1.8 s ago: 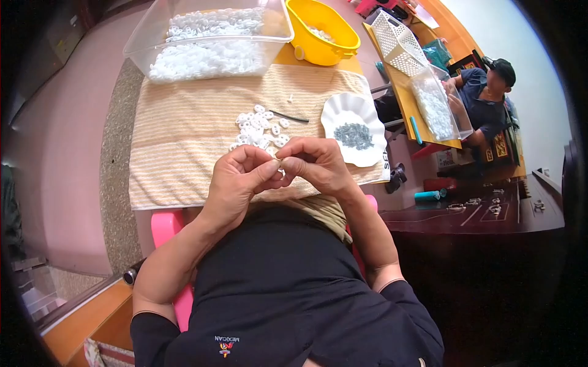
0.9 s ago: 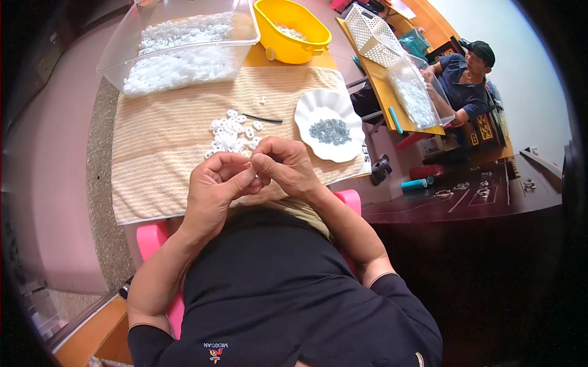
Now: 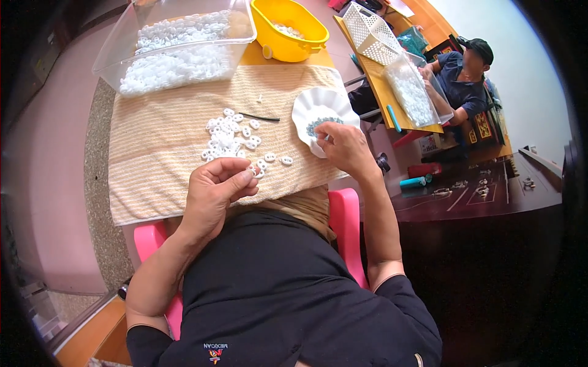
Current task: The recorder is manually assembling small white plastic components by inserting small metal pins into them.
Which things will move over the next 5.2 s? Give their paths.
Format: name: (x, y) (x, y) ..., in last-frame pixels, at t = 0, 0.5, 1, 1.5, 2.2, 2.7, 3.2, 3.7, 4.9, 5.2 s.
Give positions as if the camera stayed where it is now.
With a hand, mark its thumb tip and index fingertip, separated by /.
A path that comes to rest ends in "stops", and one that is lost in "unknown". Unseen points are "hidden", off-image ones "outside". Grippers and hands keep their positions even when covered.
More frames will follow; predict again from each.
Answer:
small metal pin: hidden hidden hidden hidden (312, 129) (268, 160) (261, 171) (262, 173) (258, 173) hidden
right hand: (323, 139)/(322, 131) (323, 135)/(321, 132) (323, 134)/(321, 133) (325, 135)/(323, 134) (321, 137)/(316, 131) (275, 165)/(272, 161) (265, 171)/(263, 170) (267, 172)/(265, 172) (264, 173)/(264, 173) (262, 173)/(262, 174)

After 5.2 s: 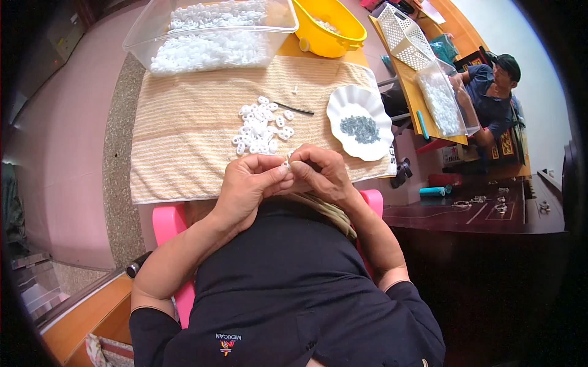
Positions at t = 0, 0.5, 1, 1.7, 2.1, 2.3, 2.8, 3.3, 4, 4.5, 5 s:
small white plastic insert: (286, 166) (287, 167) (287, 165) (258, 138) (261, 140) (261, 140) (269, 148) (274, 152) stops
white oval plastic shell: hidden hidden hidden hidden hidden (274, 146) (279, 138) (281, 139) (287, 147) stops
left hand: (284, 167)/(285, 163) (285, 170)/(287, 164) (283, 166)/(286, 161) (252, 141)/(254, 134) (255, 144)/(256, 136) (255, 143)/(255, 135) (266, 150)/(269, 143) (269, 155)/(273, 149) (272, 155)/(276, 149) unknown
right hand: (293, 165)/(293, 166) (292, 166)/(292, 171) (297, 162)/(292, 162) (283, 152)/(282, 141) (282, 150)/(284, 138) (278, 150)/(280, 141) (284, 143)/(282, 135) (284, 147)/(280, 132) (290, 150)/(284, 139) (286, 149)/(279, 134) (289, 148)/(284, 137)

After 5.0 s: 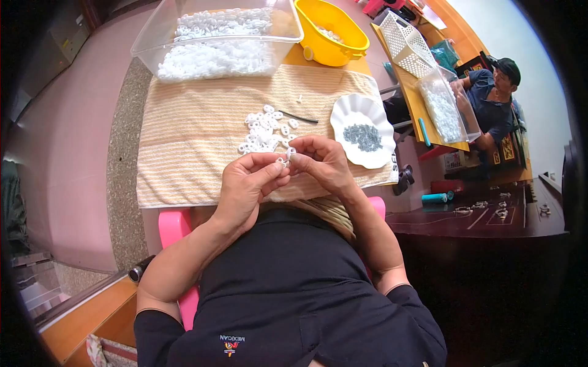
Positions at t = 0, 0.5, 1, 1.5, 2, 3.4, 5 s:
right hand: (294, 156)/(289, 145) (295, 158)/(286, 147) (296, 159)/(287, 148) (296, 160)/(287, 150) (297, 159)/(288, 150) (293, 166)/(284, 155) (296, 170)/(286, 157)

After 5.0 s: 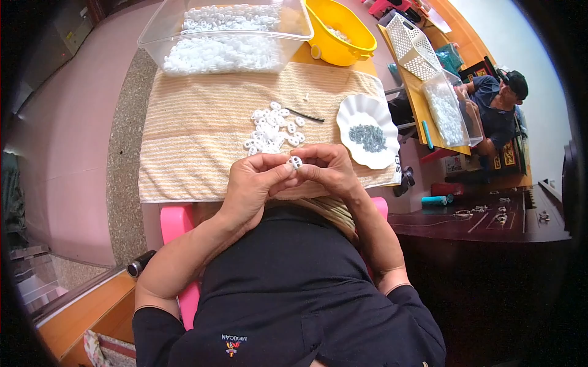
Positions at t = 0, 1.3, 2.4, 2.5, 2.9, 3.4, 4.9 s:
small white plastic insert: (293, 163) (298, 165) (323, 127) (340, 102) hidden hidden hidden
white oval plastic shell: (296, 162) (300, 164) (323, 126) (340, 101) hidden hidden hidden
left hand: (289, 165)/(292, 161) (292, 166)/(289, 165) (284, 155)/(282, 159) (283, 156)/(282, 160) (285, 155)/(283, 160) (273, 149)/(270, 151) (272, 143)/(269, 142)
right hand: (301, 168)/(292, 155) (305, 174)/(297, 156) (321, 129)/(319, 125) (340, 102)/(338, 100) (364, 34)/(366, 30) (315, 142)/(315, 135) (291, 156)/(295, 152)

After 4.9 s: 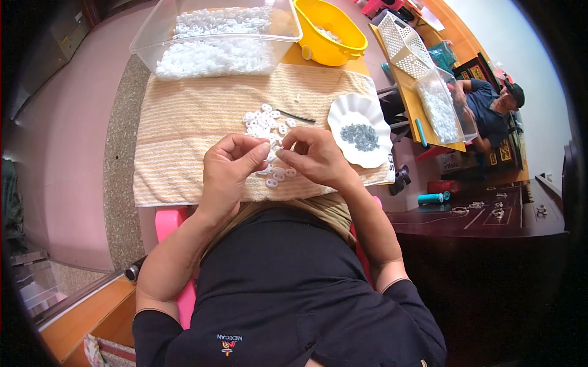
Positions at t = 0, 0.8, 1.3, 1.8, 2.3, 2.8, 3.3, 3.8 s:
left hand: (263, 145)/(260, 144) (274, 156)/(274, 154) (271, 155)/(272, 153) stops

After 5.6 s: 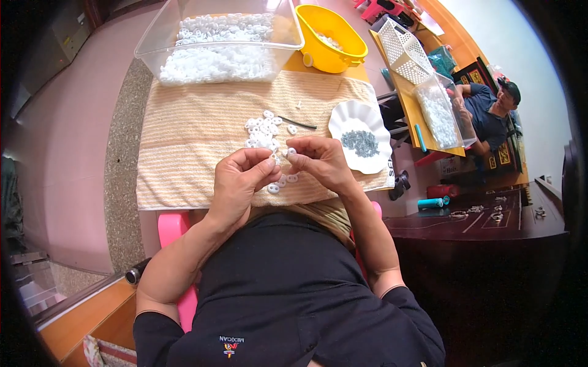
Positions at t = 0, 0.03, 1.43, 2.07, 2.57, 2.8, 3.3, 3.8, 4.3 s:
white oval plastic shell: (291, 152) (291, 152) (281, 160) (283, 153) (283, 154) (283, 154) (285, 153) (285, 154) hidden
right hand: (291, 157)/(288, 145) (291, 157)/(288, 145) (283, 165)/(277, 153) (286, 159)/(280, 147) stops

